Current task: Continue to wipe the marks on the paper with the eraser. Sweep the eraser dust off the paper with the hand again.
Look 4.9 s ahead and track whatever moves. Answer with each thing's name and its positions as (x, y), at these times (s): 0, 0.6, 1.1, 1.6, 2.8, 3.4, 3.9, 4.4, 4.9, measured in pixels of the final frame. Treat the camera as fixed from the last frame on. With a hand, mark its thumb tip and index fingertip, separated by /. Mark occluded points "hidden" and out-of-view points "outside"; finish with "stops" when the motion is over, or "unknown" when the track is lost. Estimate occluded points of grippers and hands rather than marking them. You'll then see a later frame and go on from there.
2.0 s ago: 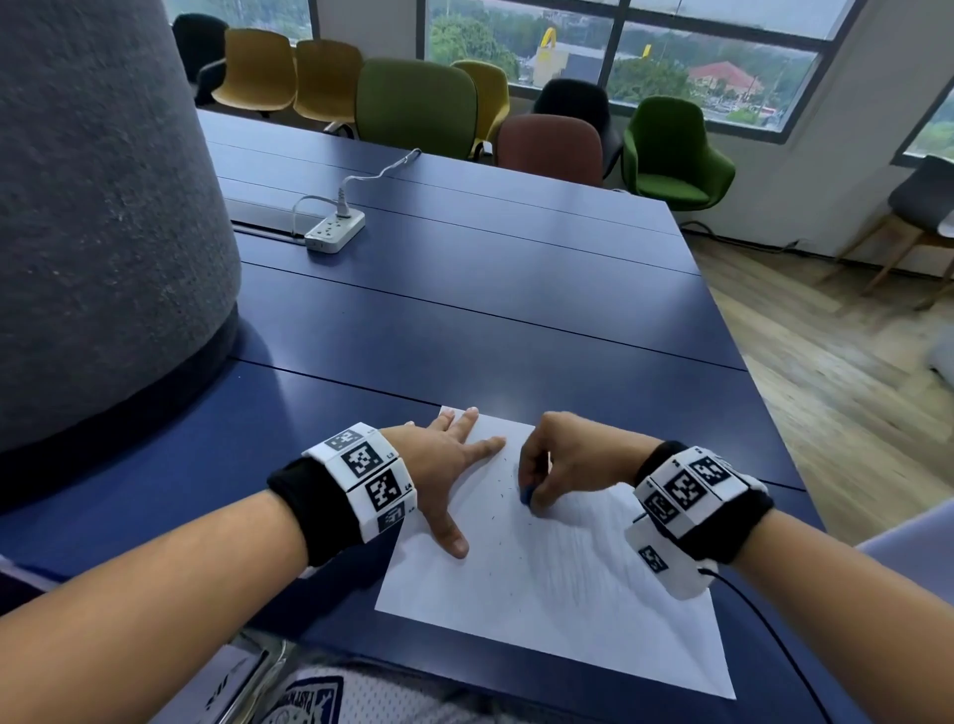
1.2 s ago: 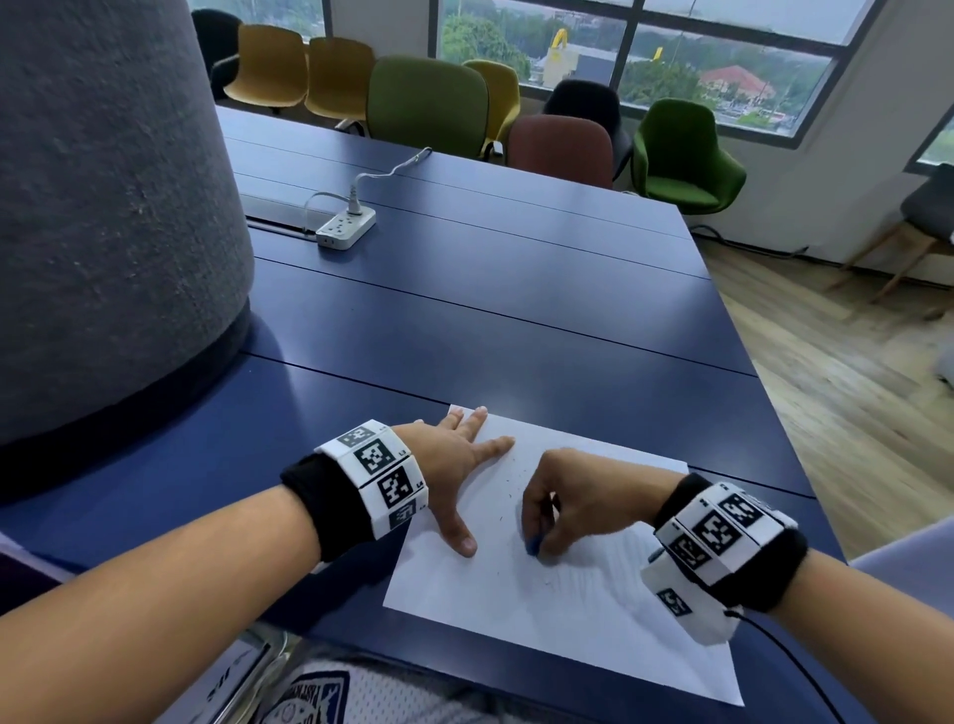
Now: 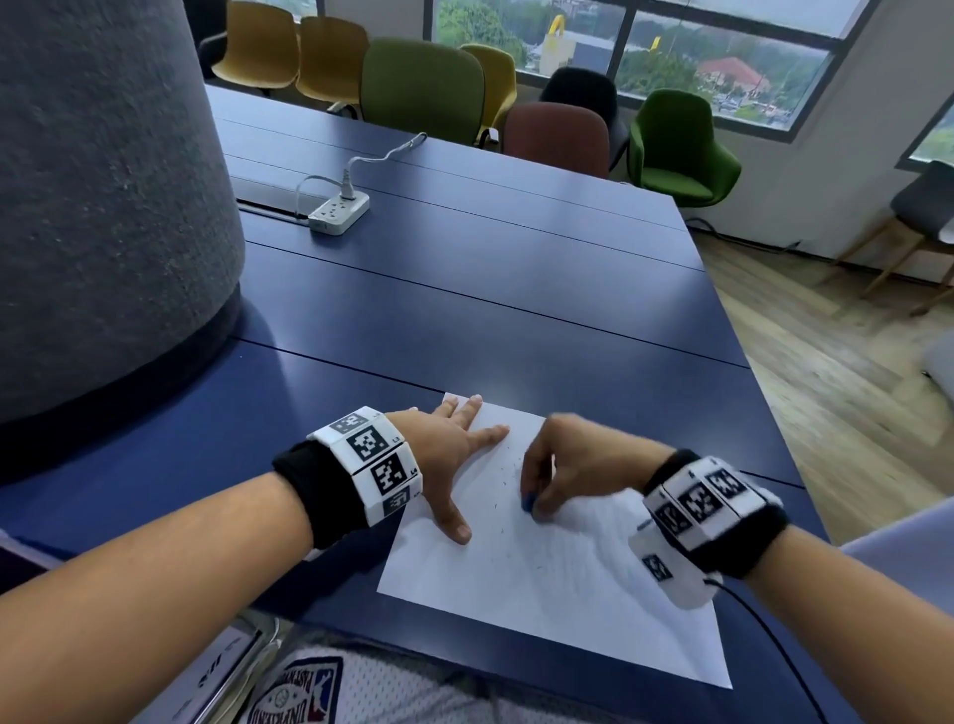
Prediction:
small blue eraser: (528, 503) (519, 478) (632, 610) (635, 609) (644, 611) (639, 607) stops
left hand: (461, 541)/(505, 419) (458, 541)/(505, 419) (462, 539)/(492, 418) (591, 708)/(594, 562) (598, 596)/(583, 483) (598, 522)/(583, 444) (585, 593)/(577, 500) (531, 602)/(516, 502) (531, 487)/(501, 409)
right hand: (542, 518)/(531, 505) (529, 493)/(521, 484) (621, 601)/(603, 565) (632, 608)/(607, 533) (623, 610)/(618, 569) (620, 615)/(616, 586) (625, 611)/(615, 557) (624, 611)/(634, 593) (613, 612)/(626, 599)

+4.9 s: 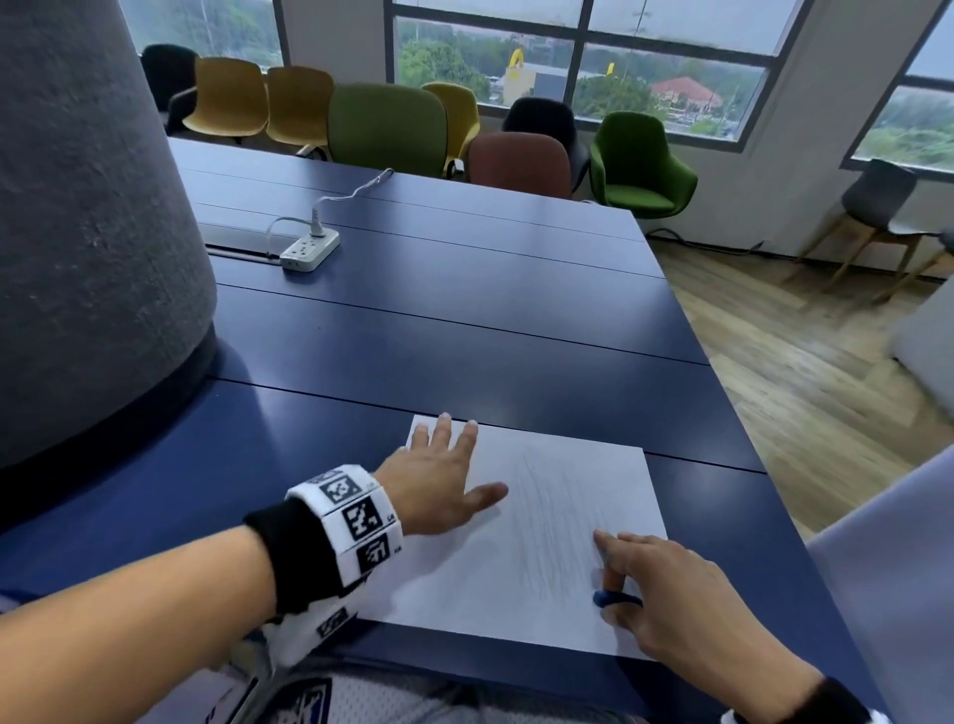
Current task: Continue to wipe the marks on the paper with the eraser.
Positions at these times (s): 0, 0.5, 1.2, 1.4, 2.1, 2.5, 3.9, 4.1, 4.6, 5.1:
small blue eraser: (610, 599) (556, 465) (517, 443) (514, 448) (522, 451) (525, 466) (523, 474) (517, 467) (514, 490) (521, 527)
left hand: (503, 492)/(472, 421) (490, 545)/(487, 446) (488, 546)/(492, 441) (487, 547)/(493, 444) (488, 545)/(501, 437) stops
right hand: (588, 604)/(601, 591) (561, 468)/(564, 469) (519, 453)/(525, 448) (520, 453)/(529, 448) (525, 460)/(537, 455) (529, 469)/(541, 464) (527, 480)/(535, 475) (522, 476)/(529, 469) (514, 495)/(528, 486) (525, 531)/(530, 523)

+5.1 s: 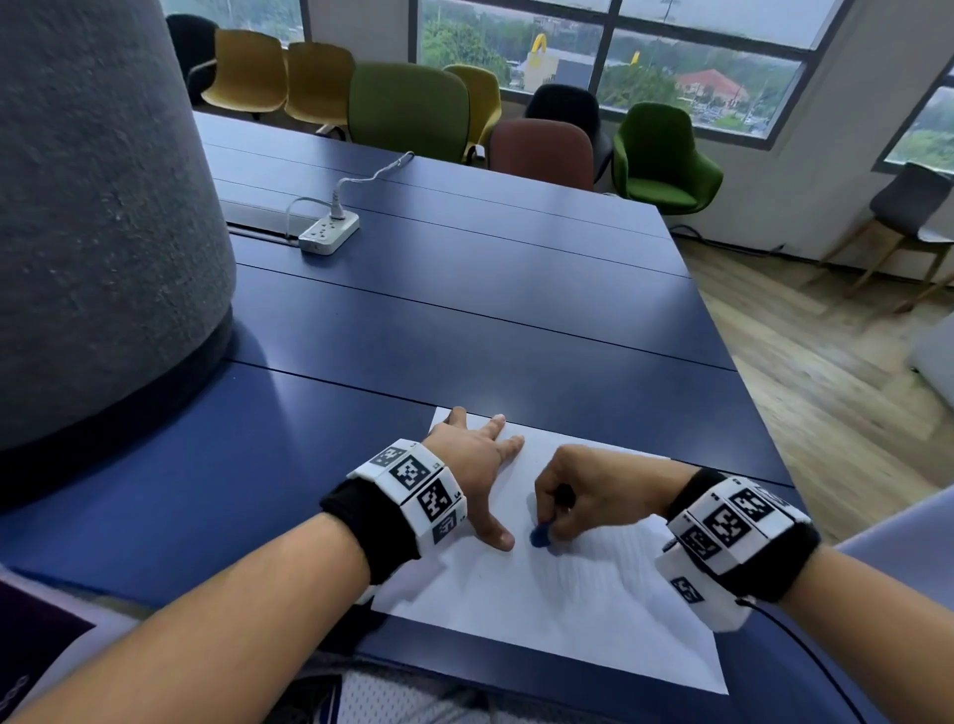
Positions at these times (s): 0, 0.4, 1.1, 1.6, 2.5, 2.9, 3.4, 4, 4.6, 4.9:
small blue eraser: (541, 534) (532, 515) (542, 554) (530, 562) (544, 506) (540, 475) (553, 513) (554, 522) (549, 487) (551, 490)
right hand: (545, 538)/(550, 530) (542, 523)/(548, 517) (556, 561)/(544, 555) (545, 561)/(526, 560) (557, 502)/(546, 500) (548, 476)/(542, 474) (560, 511)/(553, 508) (564, 523)/(558, 519) (558, 493)/(556, 488) (555, 496)/(557, 488)

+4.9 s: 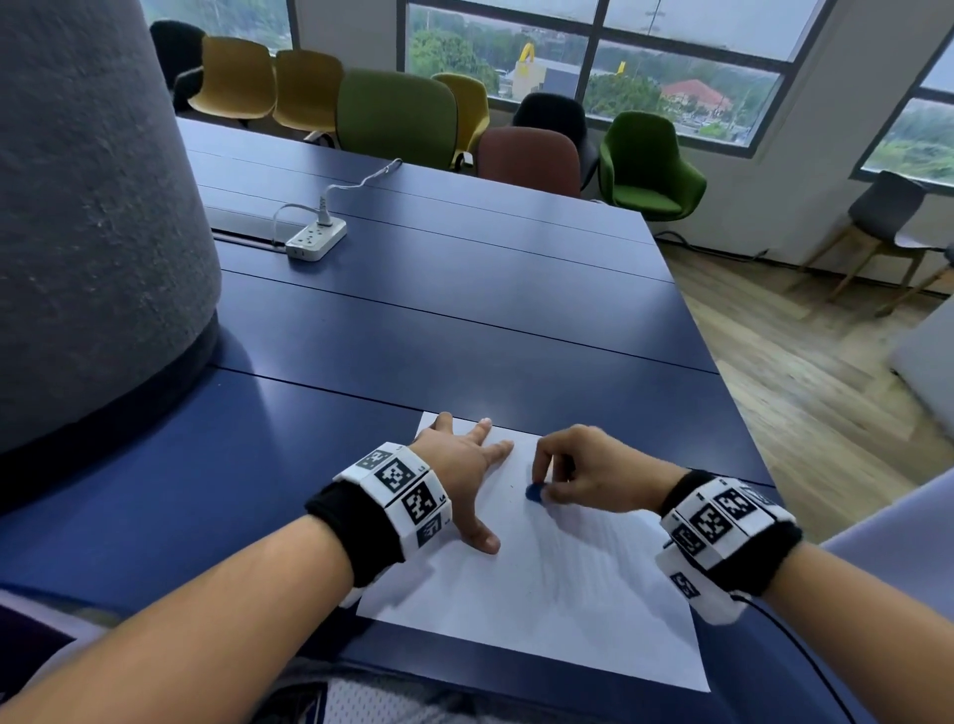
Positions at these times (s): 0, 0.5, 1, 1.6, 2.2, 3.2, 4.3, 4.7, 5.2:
small blue eraser: (535, 491) (543, 555) (536, 530) (528, 541) (550, 584) (538, 515) (545, 451) stops
right hand: (539, 497)/(541, 489) (550, 556)/(543, 549) (542, 530)/(537, 522) (531, 539)/(529, 532) (555, 575)/(546, 575) (542, 514)/(538, 506) (545, 456)/(548, 450) stops

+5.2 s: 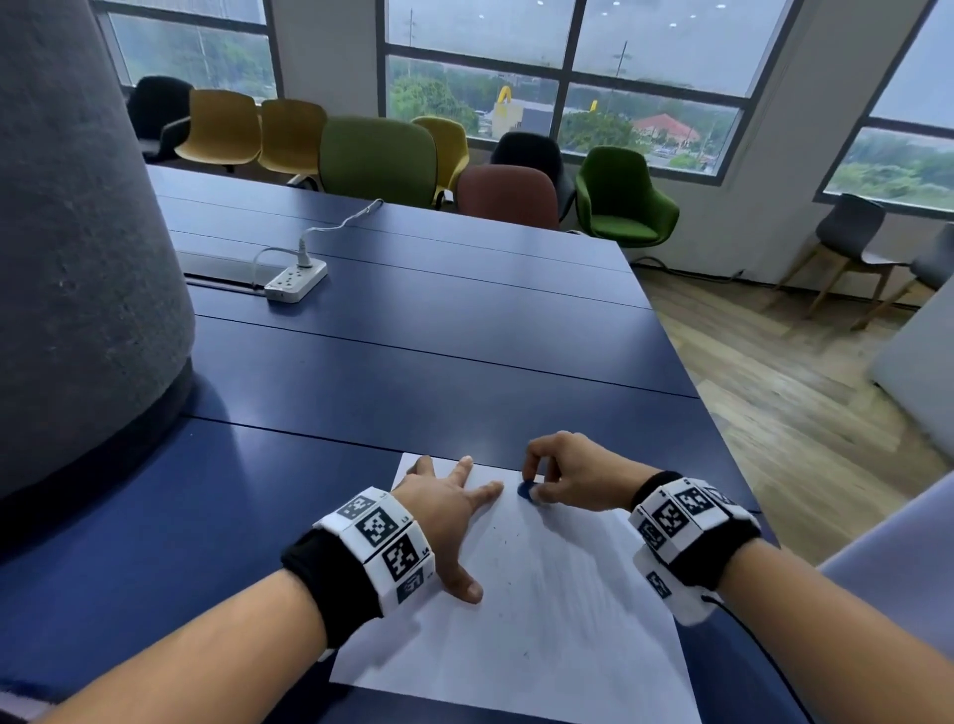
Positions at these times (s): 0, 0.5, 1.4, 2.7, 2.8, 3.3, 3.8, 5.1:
small blue eraser: (526, 490) (528, 503) (540, 582) (538, 542) (539, 543) (535, 600) (546, 657) (556, 599)
right hand: (528, 493)/(529, 485) (527, 508)/(530, 501) (538, 586)/(543, 577) (539, 549)/(539, 541) (546, 552)/(546, 547) (540, 604)/(534, 597) (552, 654)/(544, 654) (566, 599)/(561, 598)

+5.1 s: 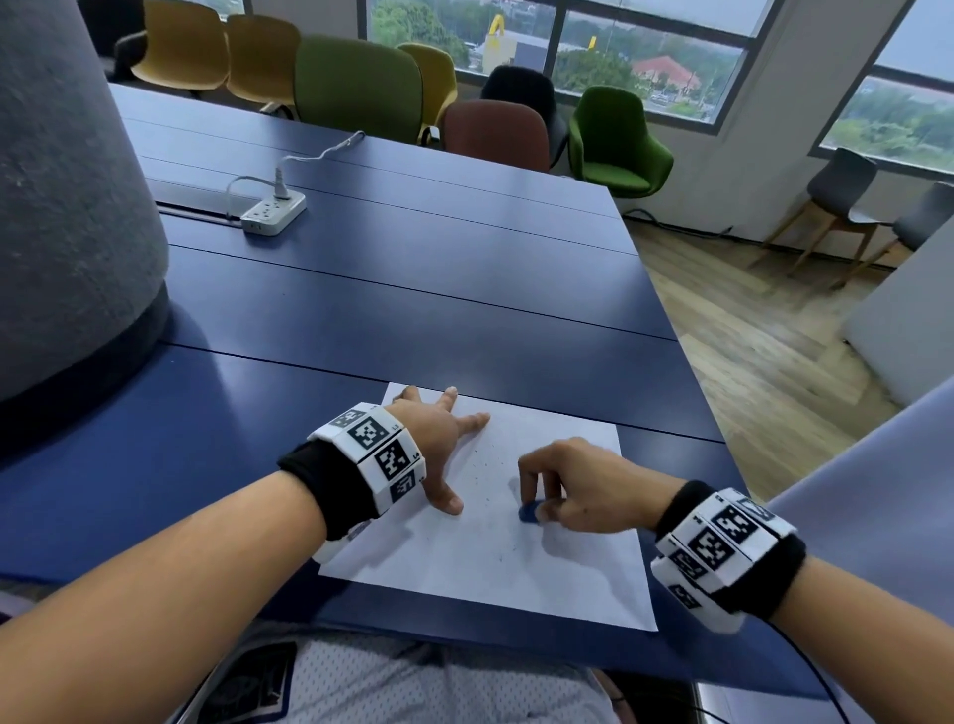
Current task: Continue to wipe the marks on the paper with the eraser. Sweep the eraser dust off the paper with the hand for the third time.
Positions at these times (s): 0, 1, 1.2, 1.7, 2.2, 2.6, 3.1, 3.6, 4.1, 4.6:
small blue eraser: (529, 511) (529, 547) (518, 444) (517, 422) (525, 501) (528, 510) (519, 503) (581, 568) (584, 586) (583, 586)
left hand: (454, 517)/(484, 412) (454, 517)/(485, 413) (454, 517)/(486, 414) (454, 516)/(485, 412) (453, 517)/(485, 411) (454, 517)/(484, 411) (455, 517)/(485, 411) (456, 517)/(472, 424) (580, 659)/(587, 546) (559, 637)/(565, 538)
right hand: (538, 510)/(534, 510) (535, 547)/(524, 542) (520, 448)/(519, 440) (519, 427)/(521, 424) (528, 501)/(527, 497) (531, 505)/(528, 504) (524, 507)/(519, 501) (577, 582)/(572, 571) (583, 612)/(575, 586) (579, 611)/(576, 588)

